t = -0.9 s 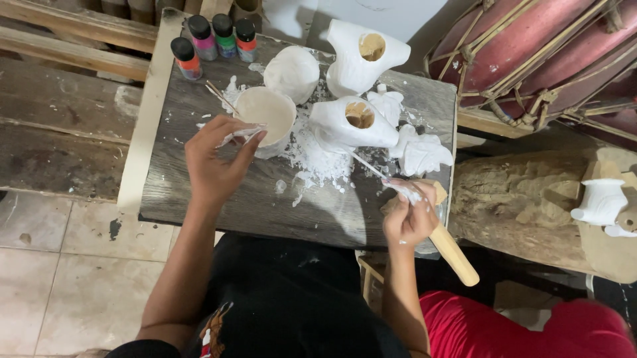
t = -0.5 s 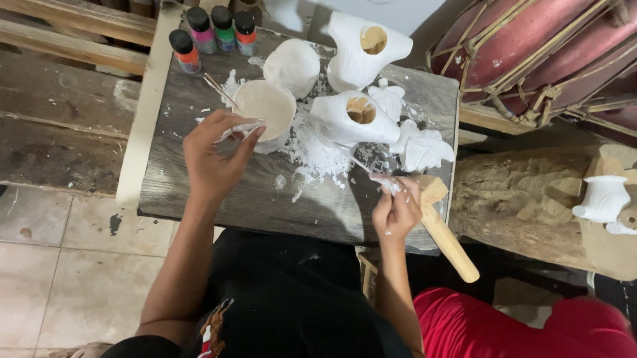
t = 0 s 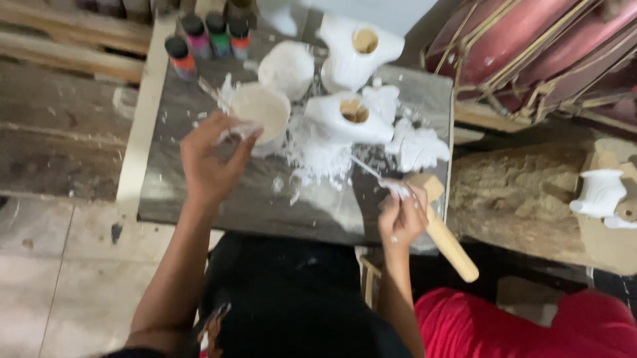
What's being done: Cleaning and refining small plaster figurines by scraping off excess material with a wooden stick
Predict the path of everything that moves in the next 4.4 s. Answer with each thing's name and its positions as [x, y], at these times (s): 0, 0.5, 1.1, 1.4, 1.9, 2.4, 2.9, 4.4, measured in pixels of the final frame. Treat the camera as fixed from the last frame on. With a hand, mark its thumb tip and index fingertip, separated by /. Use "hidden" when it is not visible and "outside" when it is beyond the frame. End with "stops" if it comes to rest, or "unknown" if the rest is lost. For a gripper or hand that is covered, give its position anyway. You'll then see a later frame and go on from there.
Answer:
thin plaster-coated wooden stick: [372, 173] [365, 172] [296, 137] [287, 132] [270, 123] [304, 126] [373, 145] [373, 165]
left hand: [258, 131]/[254, 126] [273, 131]/[279, 124] [248, 110]/[244, 108] [239, 115]/[230, 113] [216, 108]/[224, 106] [243, 121]/[227, 103] [250, 119]/[240, 113] [252, 136]/[253, 126]
right hand: [393, 189]/[388, 186] [385, 187]/[380, 189] [326, 166]/[327, 170] [257, 126]/[258, 125] [277, 141]/[277, 140] [361, 158]/[353, 148] [435, 172]/[428, 171] [407, 193]/[398, 190]

